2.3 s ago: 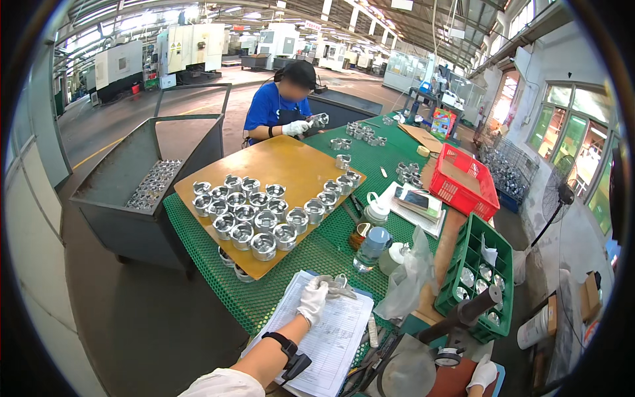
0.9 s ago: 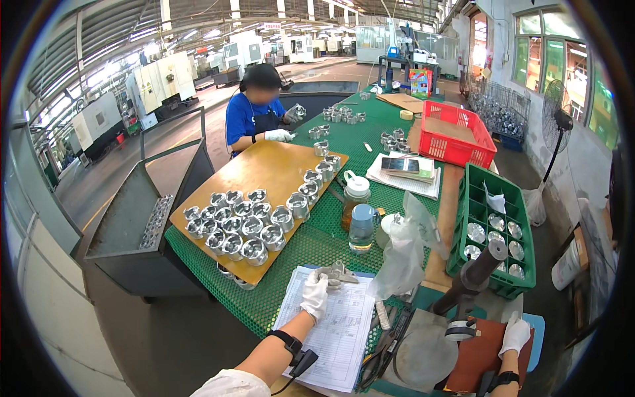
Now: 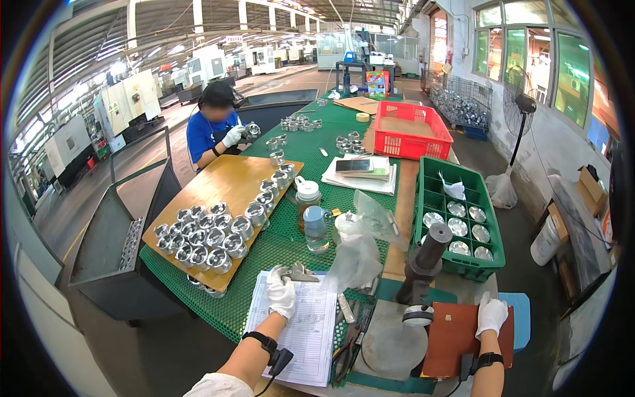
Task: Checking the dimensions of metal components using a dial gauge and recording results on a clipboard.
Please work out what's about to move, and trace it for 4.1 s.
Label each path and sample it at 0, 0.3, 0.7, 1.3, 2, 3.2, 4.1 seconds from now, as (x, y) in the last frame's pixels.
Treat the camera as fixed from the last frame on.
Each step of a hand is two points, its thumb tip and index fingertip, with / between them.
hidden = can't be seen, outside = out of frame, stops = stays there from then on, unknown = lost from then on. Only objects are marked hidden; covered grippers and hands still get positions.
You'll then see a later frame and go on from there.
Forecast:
left hand: (285, 278)/(283, 268) (298, 279)/(290, 269) (300, 278)/(292, 267) (302, 278)/(295, 264) (299, 277)/(294, 267) (307, 278)/(295, 264) (304, 306)/(294, 285)
right hand: (489, 293)/(488, 307) (491, 294)/(489, 307) (491, 294)/(492, 306) (491, 294)/(492, 306) (489, 293)/(490, 308) (480, 327)/(489, 318) (466, 340)/(479, 325)

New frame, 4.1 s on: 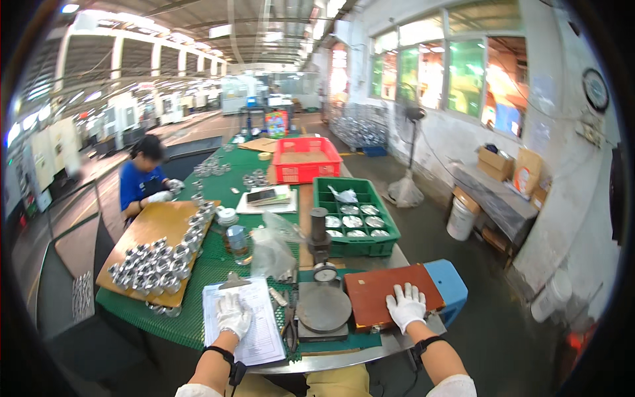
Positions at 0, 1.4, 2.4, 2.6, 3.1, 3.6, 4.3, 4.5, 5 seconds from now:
left hand: (248, 309)/(235, 294) (254, 313)/(240, 301) outside outside outside outside (235, 395)/(234, 395) outside outside
right hand: (392, 299)/(400, 287) (400, 351)/(403, 345) outside outside outside outside outside outside outside

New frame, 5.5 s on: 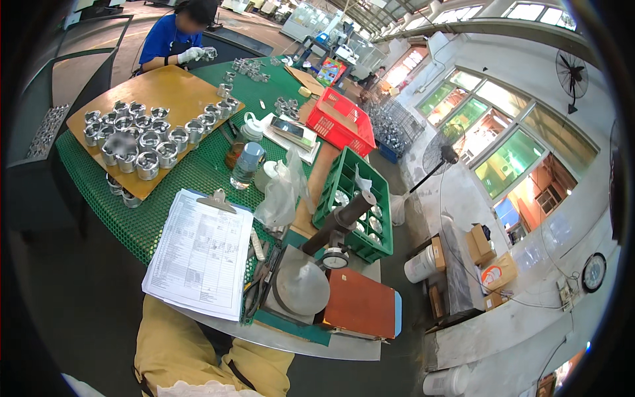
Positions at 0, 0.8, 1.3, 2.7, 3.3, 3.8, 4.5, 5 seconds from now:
left hand: (141, 361)/(143, 358) (193, 338)/(177, 341) (232, 344)/(235, 333) (234, 330)/(236, 313) (224, 276)/(221, 244) (225, 256)/(217, 234) (219, 261)/(217, 246) (223, 264)/(221, 250)
right hand: outside (276, 381)/(280, 390) (228, 341)/(212, 302) (241, 346)/(241, 341) (209, 350)/(221, 350) (336, 275)/(344, 276) (326, 267)/(333, 264) (316, 279)/(325, 282)

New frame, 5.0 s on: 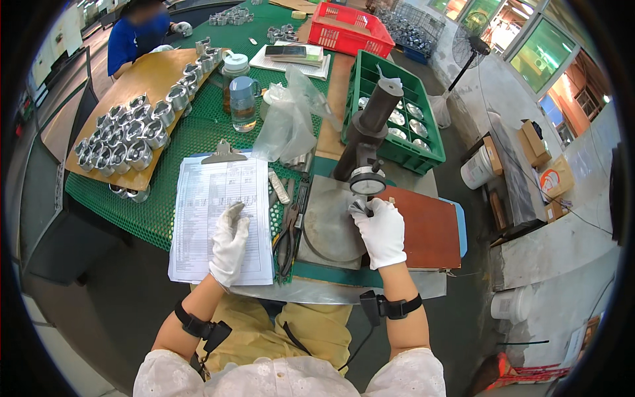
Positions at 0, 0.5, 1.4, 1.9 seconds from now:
left hand: (245, 221)/(240, 206) (296, 230)/(296, 212) (289, 234)/(294, 219) (348, 220)/(350, 198)
right hand: (354, 211)/(367, 211) (350, 225)/(364, 211) (329, 255)/(329, 249) (359, 208)/(367, 209)

